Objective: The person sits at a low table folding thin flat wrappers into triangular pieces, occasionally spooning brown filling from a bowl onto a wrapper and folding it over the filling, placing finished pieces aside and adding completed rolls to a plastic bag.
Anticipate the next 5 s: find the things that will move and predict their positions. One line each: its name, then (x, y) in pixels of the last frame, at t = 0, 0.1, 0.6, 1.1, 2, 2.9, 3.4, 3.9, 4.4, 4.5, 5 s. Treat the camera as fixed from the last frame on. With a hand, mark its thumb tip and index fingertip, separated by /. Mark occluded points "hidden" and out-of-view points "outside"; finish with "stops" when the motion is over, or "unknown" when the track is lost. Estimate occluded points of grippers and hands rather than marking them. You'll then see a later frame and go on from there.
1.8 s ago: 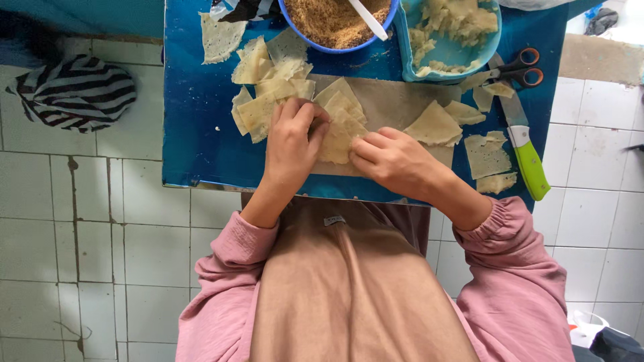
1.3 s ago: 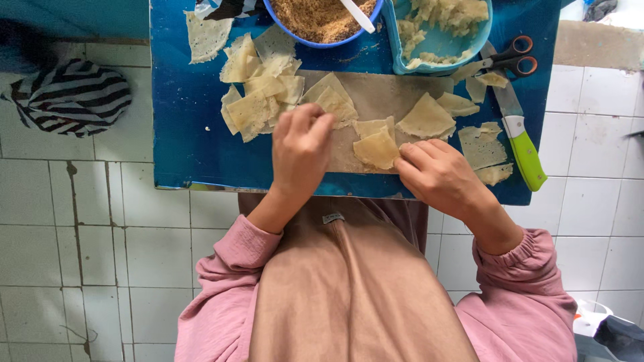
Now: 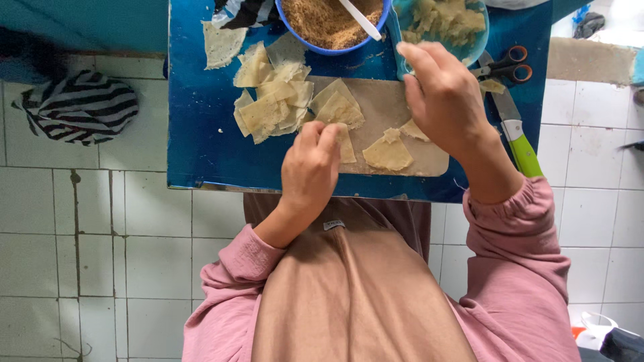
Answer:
white plastic spoon: (357, 17) (357, 17) outside outside (395, 178) (379, 102) (370, 59) stops
thin triangular wrapper: (387, 153) (387, 153) (392, 155) (373, 153) (365, 165) (366, 165) (361, 164) stops
thin triangular wrapper: (345, 149) (329, 131) (313, 158) stops
left hand: (339, 143)/(338, 127) (355, 147)/(350, 140) (373, 157)/(373, 150) (361, 152)/(363, 142) (348, 169)/(348, 143) (357, 171)/(353, 163) (355, 173)/(352, 165) (352, 178)/(355, 167) (348, 174)/(354, 163) (349, 171)/(353, 163) (346, 185)/(349, 173)
right hand: (413, 79)/(409, 56) (384, 59)/(381, 25) outside outside (418, 190)/(416, 186) unknown

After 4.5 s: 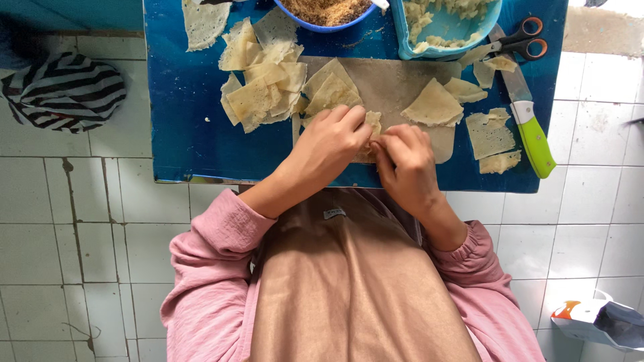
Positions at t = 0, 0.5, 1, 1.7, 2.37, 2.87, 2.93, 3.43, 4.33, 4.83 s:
thin triangular wrapper: (371, 129) (369, 133) (372, 129) (368, 129) (370, 139) (370, 147) (371, 148) (367, 118) hidden hidden
thin triangular wrapper: (318, 120) (318, 120) (318, 120) (318, 120) (318, 120) (318, 120) (318, 120) (318, 120) (322, 136) (369, 153)
left hand: (356, 143)/(361, 133) (354, 159)/(357, 145) (362, 138)/(356, 130) (362, 145)/(356, 139) (357, 155)/(361, 141) (356, 150)/(363, 121) (360, 147)/(364, 114) (311, 130)/(310, 93) (315, 110)/(310, 109) (346, 155)/(335, 143)
right hand: (373, 146)/(377, 140) (375, 150)/(378, 144) (373, 144)/(376, 139) (373, 142)/(375, 136) (372, 153)/(375, 145) (381, 147)/(376, 129) (382, 147)/(375, 131) (376, 123)/(377, 113) (359, 164)/(352, 152) (406, 110)/(404, 92)

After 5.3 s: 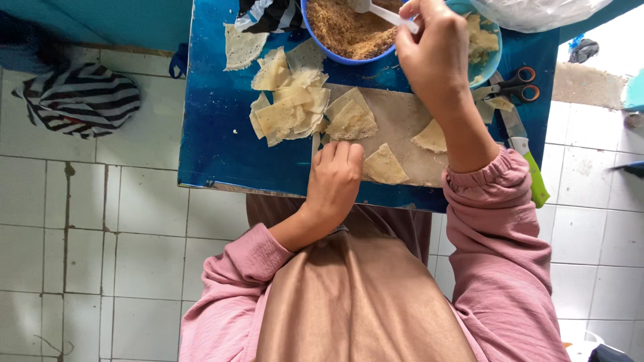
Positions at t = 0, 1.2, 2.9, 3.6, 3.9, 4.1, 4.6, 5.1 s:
white plastic spoon: (382, 12) (399, 18) (369, 40) (381, 57) stops
thin triangular wrapper: (383, 166) (365, 158) (361, 162) (355, 157) stops
left hand: (354, 161)/(354, 159) (349, 159)/(350, 141) (353, 162)/(348, 151) stops
right hand: (406, 25)/(404, 16) (439, 5)/(420, 17) (374, 82)/(386, 78) (375, 166)/(376, 156) (368, 170)/(364, 159) (362, 178)/(361, 162) (359, 168)/(360, 159) (357, 165)/(361, 157)

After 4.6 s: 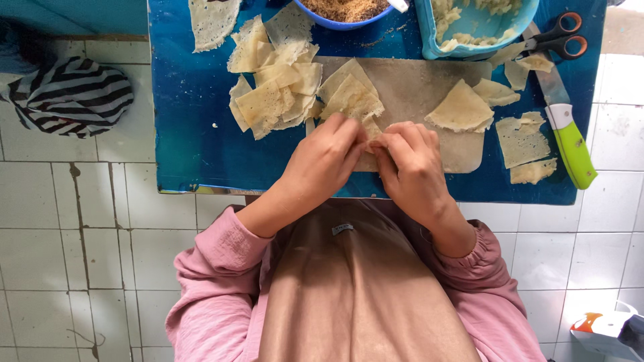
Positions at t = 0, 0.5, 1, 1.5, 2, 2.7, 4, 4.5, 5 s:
white plastic spoon: (399, 4) (399, 4) (399, 4) (399, 4) (399, 4) (399, 4) (399, 4) (399, 4) outside
thin triangular wrapper: (370, 135) (372, 133) (362, 150) (365, 154) (363, 150) (363, 126) hidden hidden hidden
thin triangular wrapper: (352, 98) (352, 98) (352, 98) (352, 98) (352, 98) (352, 98) (363, 130) (377, 123) (374, 126)
left hand: (362, 146)/(363, 138) (365, 151)/(362, 136) (360, 160)/(357, 150) (354, 165)/(358, 151) (347, 158)/(358, 126) (328, 116)/(329, 78) (322, 105)/(325, 85) (362, 131)/(355, 122) (355, 133)/(357, 122)
right hand: (376, 152)/(377, 141) (374, 149)/(378, 139) (370, 167)/(374, 157) (370, 171)/(371, 158) (374, 160)/(370, 136) (368, 138)/(369, 127) (396, 144)/(384, 131) outside outside

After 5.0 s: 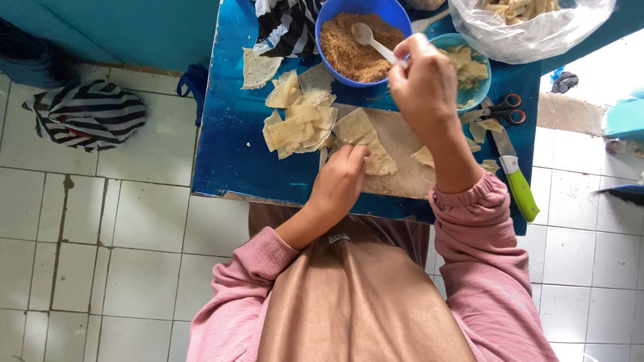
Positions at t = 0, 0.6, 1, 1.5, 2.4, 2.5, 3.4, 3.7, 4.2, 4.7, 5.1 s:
white plastic spoon: (377, 45) (386, 31) (411, 92) (382, 178) (383, 87) (383, 76) stops
thin triangular wrapper: (378, 159) (367, 165) (362, 168) (358, 168) (363, 169) (363, 169) (359, 166) (357, 162) stops
left hand: (362, 163)/(365, 154) (352, 165)/(353, 153) (346, 168)/(345, 154) (345, 173)/(342, 151) (354, 172)/(350, 166) (356, 173)/(349, 168) (353, 172)/(357, 155) (348, 176)/(351, 168) (352, 172)/(349, 165) (349, 171)/(347, 165) (350, 164)/(344, 161)
right hand: (397, 61)/(400, 54) (411, 6)/(397, 16) (459, 90)/(441, 91) (409, 194)/(403, 187) unknown

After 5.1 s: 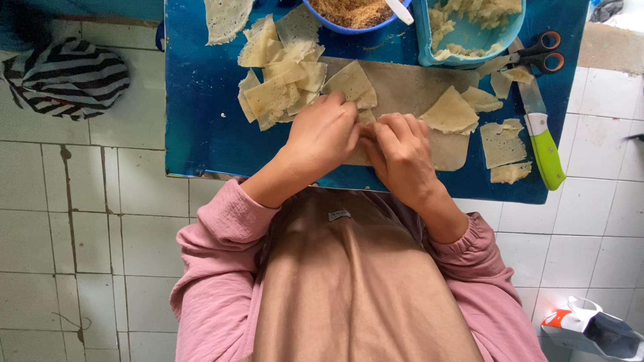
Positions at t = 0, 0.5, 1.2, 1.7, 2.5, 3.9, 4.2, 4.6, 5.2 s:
white plastic spoon: (399, 10) (399, 10) (399, 10) (399, 10) (399, 10) outside (404, 81) (364, 124) outside
thin triangular wrapper: (366, 121) (362, 124) (360, 122) (359, 130) outside hidden hidden hidden hidden
thin triangular wrapper: (350, 84) (350, 84) (350, 84) (350, 84) (350, 84) (360, 102) (354, 109) stops
left hand: (356, 125)/(349, 122) (350, 141)/(352, 132) (344, 135)/(354, 106) (347, 135)/(353, 124) (327, 87)/(320, 76) (343, 102)/(341, 78) (337, 113)/(330, 85) (335, 116)/(327, 85) (342, 117)/(337, 92)
right hand: (368, 143)/(371, 129) (366, 139)/(365, 131) (365, 125)/(367, 119) (368, 127)/(371, 116) (494, 16)/(496, 17) outside (455, 73)/(437, 78) (386, 150)/(384, 140) (356, 2)/outside

